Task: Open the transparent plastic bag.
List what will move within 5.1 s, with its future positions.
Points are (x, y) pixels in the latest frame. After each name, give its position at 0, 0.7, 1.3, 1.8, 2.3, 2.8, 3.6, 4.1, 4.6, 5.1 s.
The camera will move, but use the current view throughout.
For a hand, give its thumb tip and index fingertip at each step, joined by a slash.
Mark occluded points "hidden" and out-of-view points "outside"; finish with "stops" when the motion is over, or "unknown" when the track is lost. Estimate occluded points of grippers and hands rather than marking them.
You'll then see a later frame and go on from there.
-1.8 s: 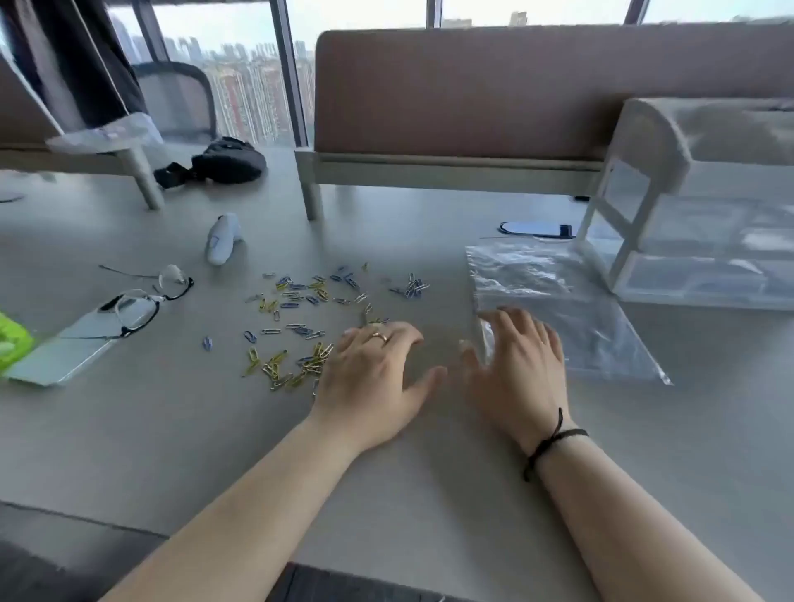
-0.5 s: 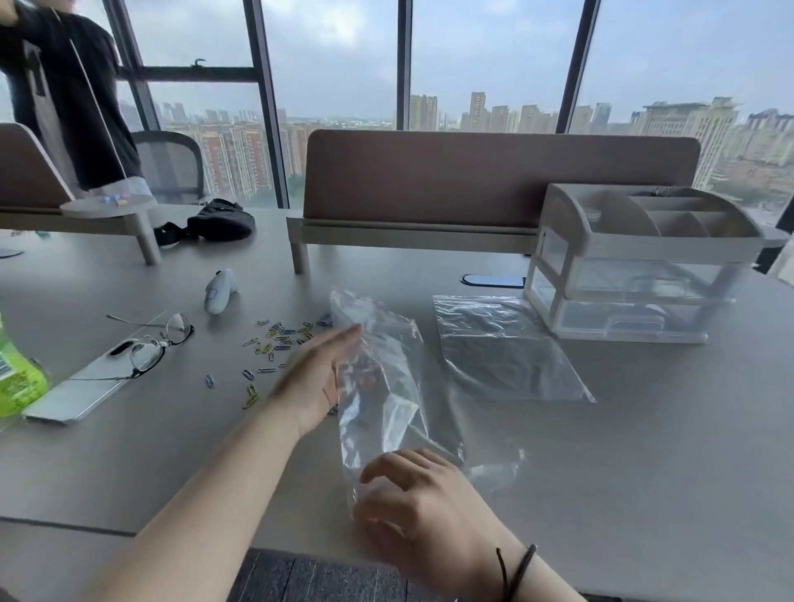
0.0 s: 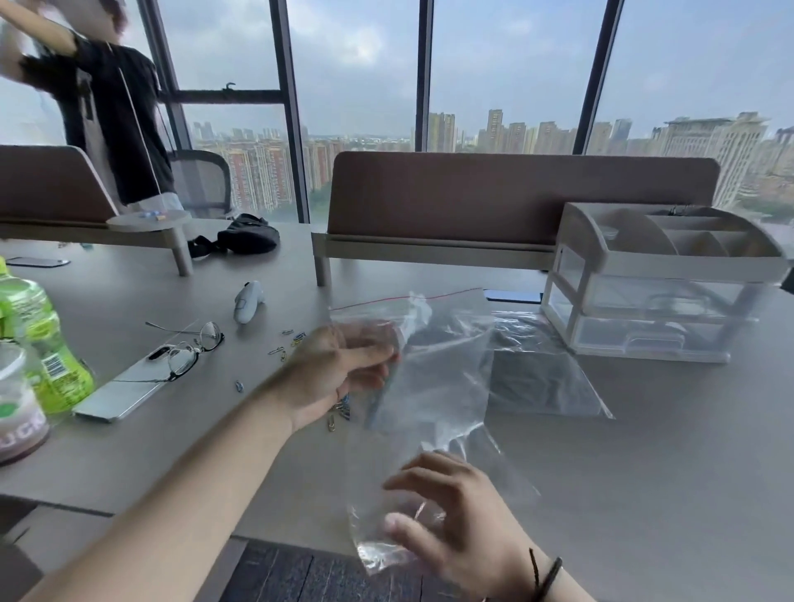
transparent zip plastic bag: (424, 420) (418, 500) (383, 576) outside outside outside outside outside outside outside
left hand: (394, 353)/(400, 349) (435, 473)/(450, 368) (360, 529)/(413, 483) (359, 567)/(355, 544) (365, 572)/(361, 556) (294, 556)/(326, 578) outside (236, 580)/(230, 578) (218, 575)/(229, 569) outside/(250, 598)
right hand: (377, 515)/(379, 490) (426, 349)/(445, 450) (382, 446)/(405, 538) (352, 566)/outside (333, 559)/outside (382, 546)/(364, 541) outside outside/(353, 600) outside outside/(292, 592)

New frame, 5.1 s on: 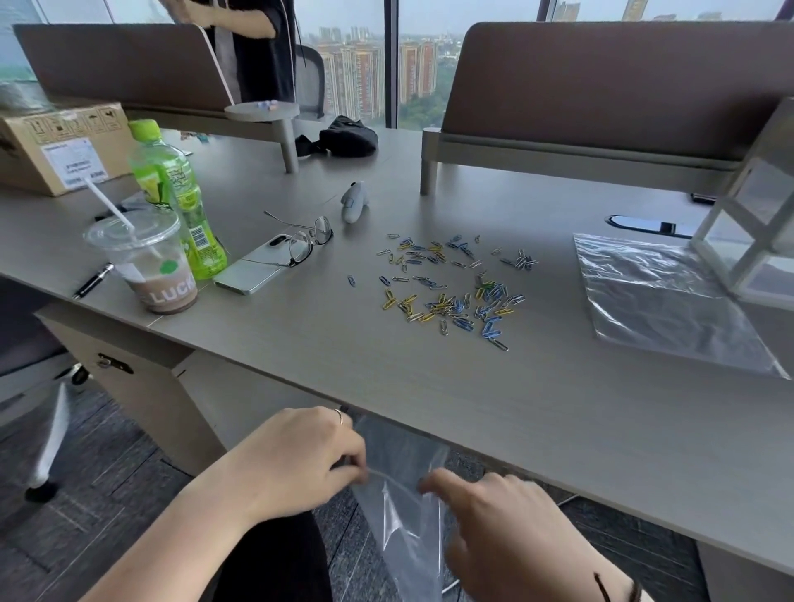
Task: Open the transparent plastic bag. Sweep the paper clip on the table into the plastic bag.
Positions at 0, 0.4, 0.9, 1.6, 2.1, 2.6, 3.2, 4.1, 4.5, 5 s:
transparent zip plastic bag: (403, 509) (403, 512) (407, 510) (413, 514) (418, 516) (411, 510) (420, 495) (412, 509) (406, 505) (399, 496)
left hand: (377, 465)/(373, 462) (390, 463)/(376, 451) (385, 466)/(369, 467) (377, 458)/(384, 468) (393, 468)/(379, 488) (389, 452)/(375, 464) (388, 450)/(377, 460) (391, 453)/(373, 462) (385, 447)/(370, 457) (380, 442)/(362, 459)
right hand: (455, 517)/(414, 467) (424, 514)/(442, 485) (427, 491)/(455, 470) (439, 491)/(452, 480) (436, 488)/(458, 475) (444, 496)/(452, 469) (484, 294)/(495, 327) (434, 335)/(388, 367) (441, 314)/(392, 338) (421, 303)/(392, 331)

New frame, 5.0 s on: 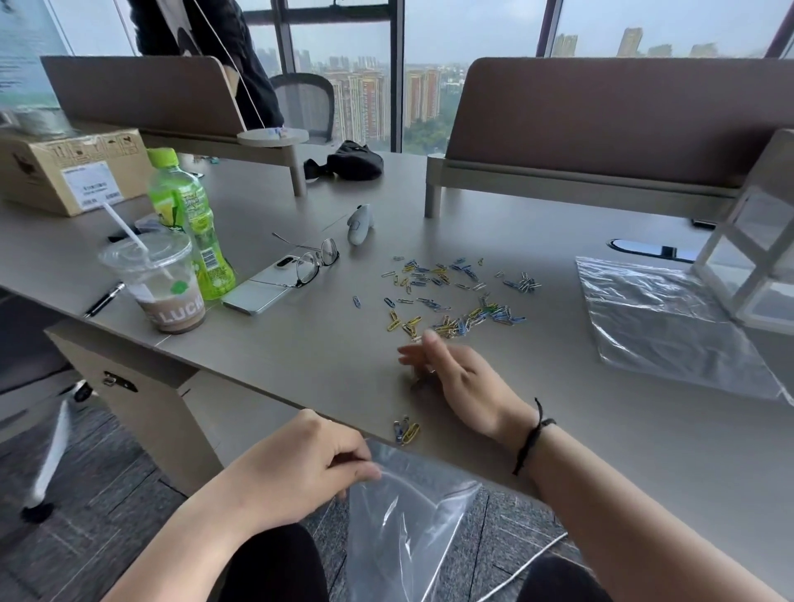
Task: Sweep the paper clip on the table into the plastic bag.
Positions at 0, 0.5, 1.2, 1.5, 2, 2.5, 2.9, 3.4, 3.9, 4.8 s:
transparent zip plastic bag: (403, 524) (395, 530) (400, 523) (383, 522) (394, 519) (403, 491) (401, 494) (395, 500) (380, 522) (381, 513)
pile of colored paper clips: (454, 305) (451, 308) (452, 306) (451, 307) (451, 306) (449, 303) (440, 302) (435, 315) (420, 323) (427, 321)
left hand: (384, 467)/(366, 485) (379, 465)/(356, 474) (378, 468)/(364, 478) (365, 464)/(355, 471) (371, 482)/(362, 494) (374, 474)/(360, 478) (375, 471)/(367, 471) (373, 469)/(366, 478) (372, 474)/(365, 482) (367, 471)/(363, 475)
right hand: (426, 327)/(397, 354) (423, 364)/(369, 409) (418, 358)/(379, 386) (372, 415)/(360, 423) (460, 356)/(426, 372) (502, 283)/(499, 303) (450, 331)/(451, 318) (431, 376)/(452, 326) (401, 497)/(393, 402) (427, 335)/(440, 300)

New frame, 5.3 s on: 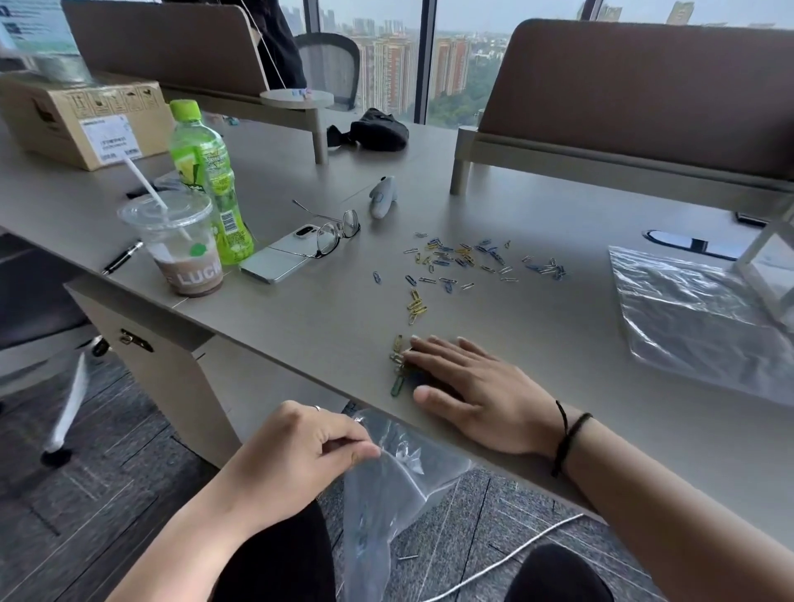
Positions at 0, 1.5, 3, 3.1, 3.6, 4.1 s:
transparent zip plastic bag: (388, 499) (391, 462) (397, 491) (399, 493) (403, 493) (412, 488)
pile of colored paper clips: (439, 300) (459, 258) (483, 258) stops
left hand: (380, 449)/(374, 450) (375, 438)/(362, 440) (385, 443)/(378, 447) (385, 443)/(376, 448) (388, 442)/(388, 449) (399, 437)/(391, 440)
right hand: (418, 388)/(402, 346) (358, 280)/(382, 254) (387, 380)/(366, 369) (385, 389)/(363, 379) (430, 331)/(378, 341) (453, 303)/(420, 317)

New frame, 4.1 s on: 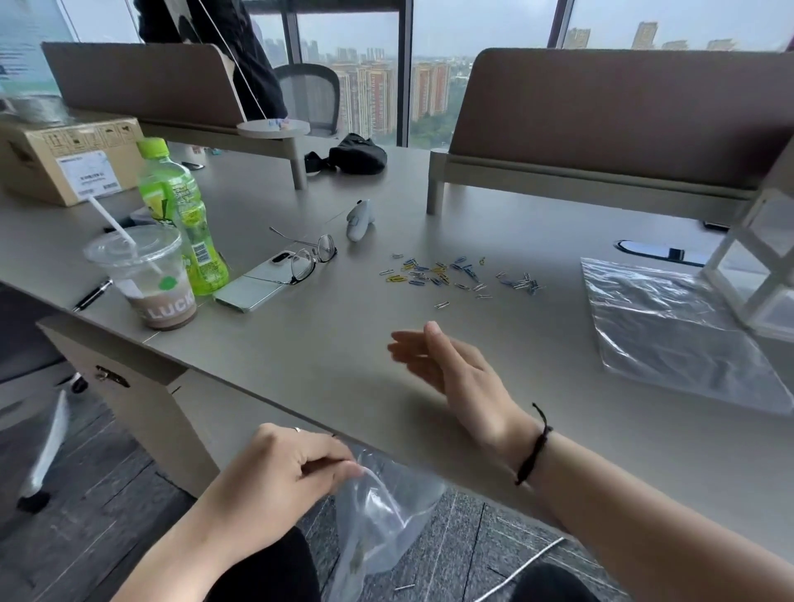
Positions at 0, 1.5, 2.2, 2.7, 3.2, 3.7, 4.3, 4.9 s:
transparent zip plastic bag: (380, 519) (359, 453) (405, 490) (431, 520) (424, 514) (426, 519) (408, 535) (409, 532)
pile of colored paper clips: (454, 277) hidden (412, 315) (430, 362) (437, 363) (417, 367) (405, 423) (416, 434)
left hand: (365, 466)/(360, 469) (344, 430)/(353, 439) (386, 466)/(374, 468) (411, 481)/(404, 485) (402, 479)/(395, 480) (404, 477)/(400, 476) (385, 489)/(380, 492) (385, 478)/(377, 481)
right hand: (418, 326)/(390, 340) (386, 262)/(373, 256) (397, 293)/(379, 320) (420, 330)/(396, 347) (441, 292)/(439, 285) (421, 366)/(408, 343) (403, 381)/(383, 414) (373, 389)/(359, 409)

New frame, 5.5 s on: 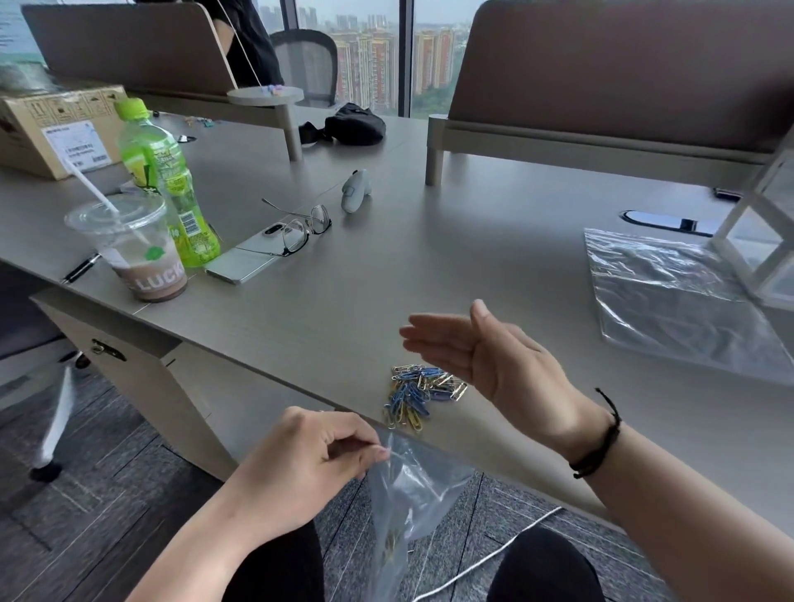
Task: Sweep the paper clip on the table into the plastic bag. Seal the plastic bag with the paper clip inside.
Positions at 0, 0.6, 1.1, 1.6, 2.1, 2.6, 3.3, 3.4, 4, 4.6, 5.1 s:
transparent zip plastic bag: (408, 503) (403, 509) (403, 507) (402, 510) (398, 510) (398, 510) (388, 522) (390, 524) (359, 565) (371, 575) (523, 549)
pile of colored paper clips: (421, 392) (414, 375) (418, 384) (399, 415) (406, 424) (400, 443) (375, 546) (375, 548) outside outside outside
left hand: (389, 453)/(384, 457) (377, 453)/(376, 453) (380, 451)/(378, 454) (379, 447)/(372, 451) (379, 452)/(381, 450) (378, 450)/(376, 452) (371, 453)/(371, 457) (373, 455)/(372, 458) (323, 511)/(316, 510) (297, 453)/(313, 483) (389, 385)/(353, 385)
right hand: (466, 313)/(405, 328) (409, 371)/(359, 395) (433, 343)/(417, 337) (381, 372)/(353, 378) (407, 333)/(358, 372) (394, 337)/(345, 372) (386, 368)/(338, 383) (385, 363)/(338, 378) (371, 495)/(344, 426) (482, 396)/(486, 418) (664, 341)/(726, 339)

